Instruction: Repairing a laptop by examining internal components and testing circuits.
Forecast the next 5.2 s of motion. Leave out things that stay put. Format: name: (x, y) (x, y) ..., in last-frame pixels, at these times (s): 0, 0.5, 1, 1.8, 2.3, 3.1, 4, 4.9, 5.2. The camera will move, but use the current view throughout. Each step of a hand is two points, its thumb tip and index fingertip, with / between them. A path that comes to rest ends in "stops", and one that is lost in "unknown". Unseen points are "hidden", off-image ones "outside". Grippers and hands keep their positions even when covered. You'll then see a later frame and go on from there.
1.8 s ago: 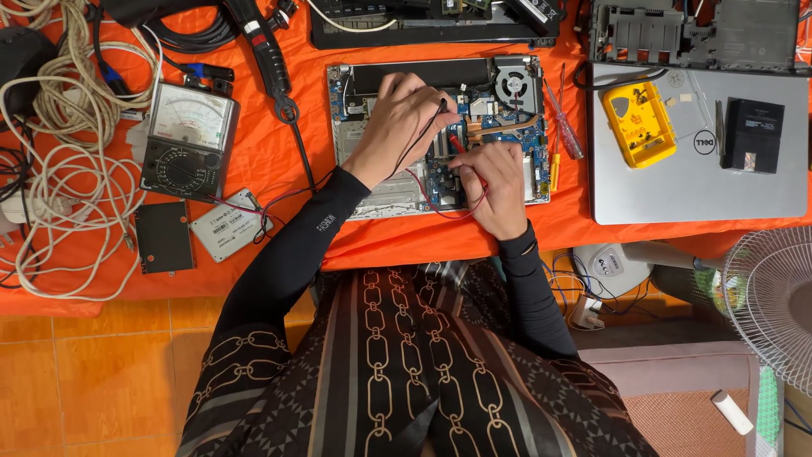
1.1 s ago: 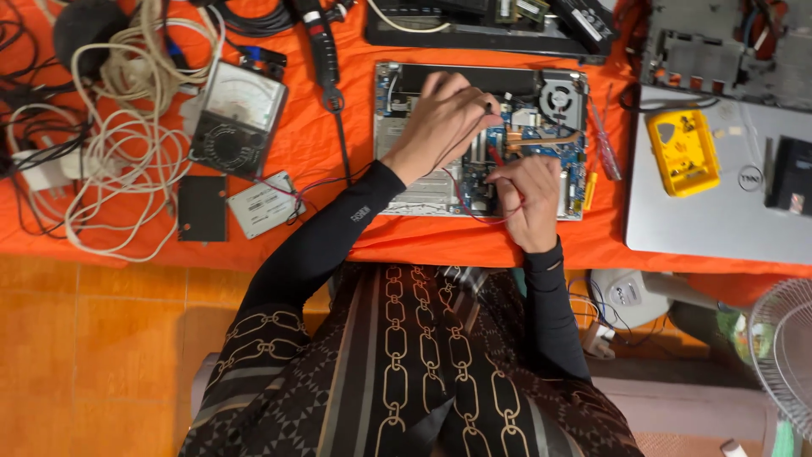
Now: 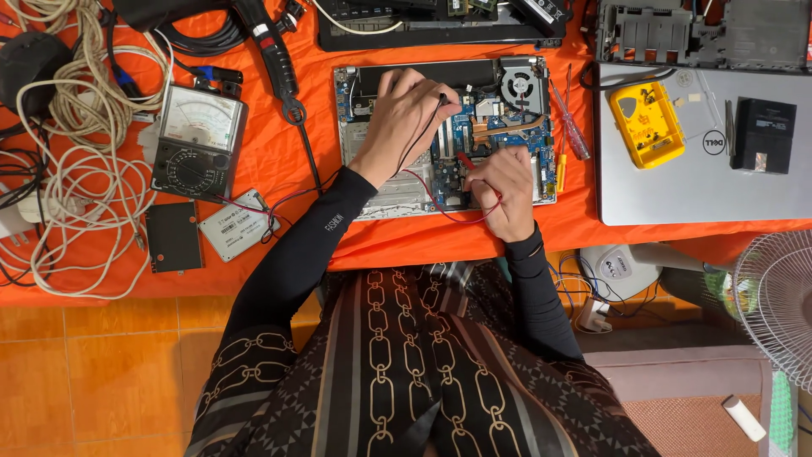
red multimeter probe: (467, 161) (465, 155) (459, 157) (459, 155) (458, 152) (445, 160) stops
black multimeter probe: (441, 102) (444, 102) (454, 103) (459, 91) (452, 87) (446, 80) (450, 76) (439, 74) (434, 83)
left hand: (458, 109)/(451, 102) (459, 111)/(457, 103) (466, 115)/(467, 98) (471, 110)/(477, 89) (469, 103)/(472, 84) (453, 98)/(450, 80) (458, 95)/(456, 71) (447, 94)/(446, 76) (444, 101)/(447, 82)
right hand: (477, 177)/(475, 187) (474, 177)/(468, 180) (467, 177)/(463, 179) (458, 179)/(460, 176) (458, 178)/(458, 176) (454, 182)/(450, 184) stops

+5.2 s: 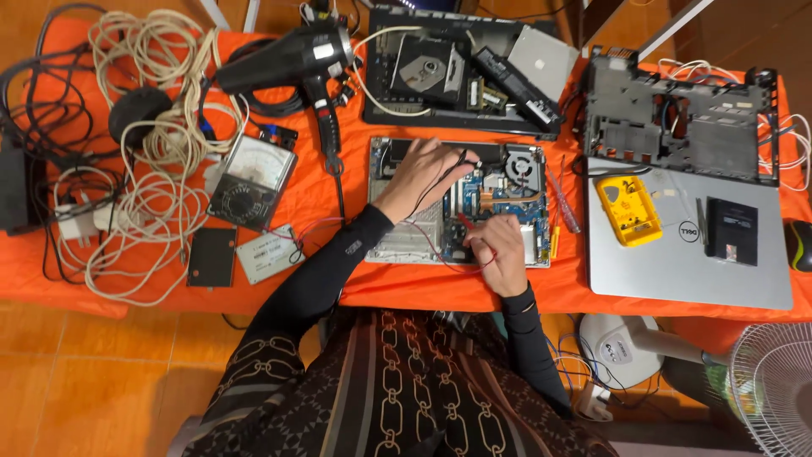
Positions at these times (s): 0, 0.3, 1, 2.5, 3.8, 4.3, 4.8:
red multimeter probe: (467, 222) (477, 211) (497, 194) (486, 193) (485, 192) (487, 199) (487, 199)
black multimeter probe: (462, 157) (464, 163) (475, 184) stops
left hand: (469, 172)/(472, 158) (470, 176)/(477, 161) (472, 194)/(486, 175) (474, 201)/(477, 195) (474, 200)/(478, 190) (475, 198)/(492, 180) (475, 198)/(497, 183)
right hand: (478, 238)/(474, 242) (482, 233)/(475, 232) (485, 222)/(491, 195) (478, 224)/(489, 188) (476, 222)/(490, 185) (478, 224)/(494, 187) (477, 225)/(490, 195)

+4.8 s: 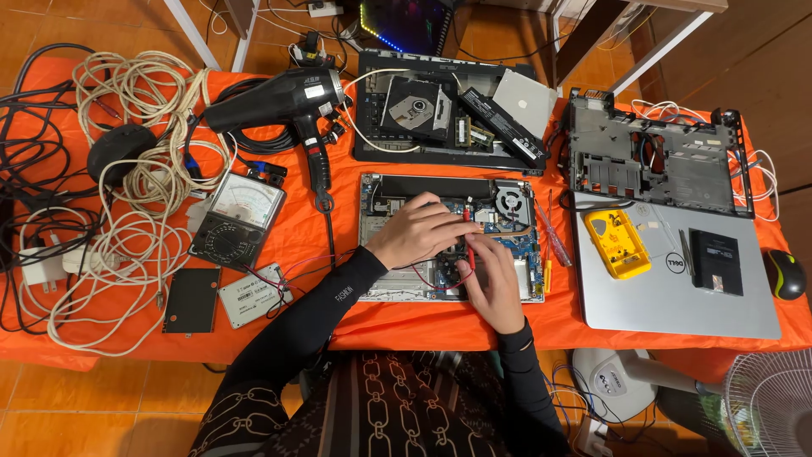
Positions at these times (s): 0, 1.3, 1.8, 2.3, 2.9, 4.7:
left hand: (456, 238)/(477, 222) (457, 241)/(479, 227) (458, 237)/(479, 226) (458, 239)/(477, 222) (448, 221)/(458, 209) (117, 141)/(98, 97)
right hand: (459, 265)/(470, 234) (459, 264)/(473, 249) (464, 262)/(471, 246) (473, 260)/(476, 236) (478, 272)/(486, 244) (473, 304)/(462, 289)

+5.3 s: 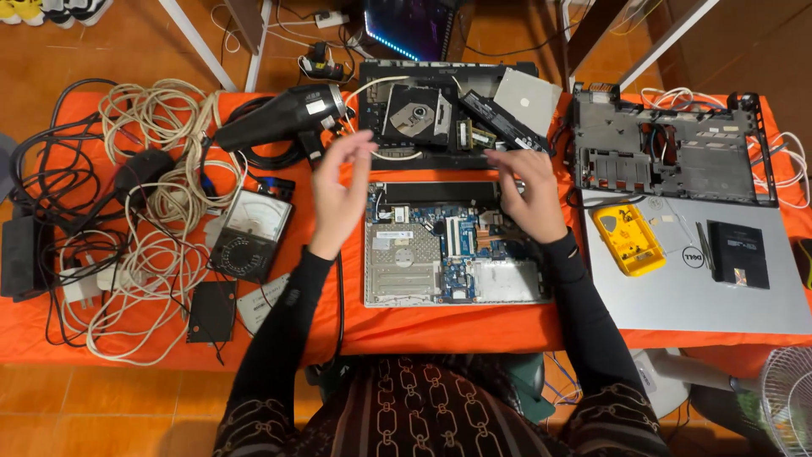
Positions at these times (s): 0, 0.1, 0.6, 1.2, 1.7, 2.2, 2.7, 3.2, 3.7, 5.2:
left hand: (362, 152)/(366, 136) (374, 160)/(378, 146) (383, 167)/(388, 156) (376, 161)/(384, 153) (377, 161)/(385, 154) (381, 161)/(390, 155) (391, 170)/(396, 160) (408, 214)/(403, 192) (406, 222)/(400, 201) (409, 219)/(403, 211)
right hand: (503, 173)/(487, 155) (510, 165)/(497, 150) (511, 168)/(500, 156) (525, 153)/(511, 142) (515, 158)/(501, 148) (511, 159)/(495, 153) stops

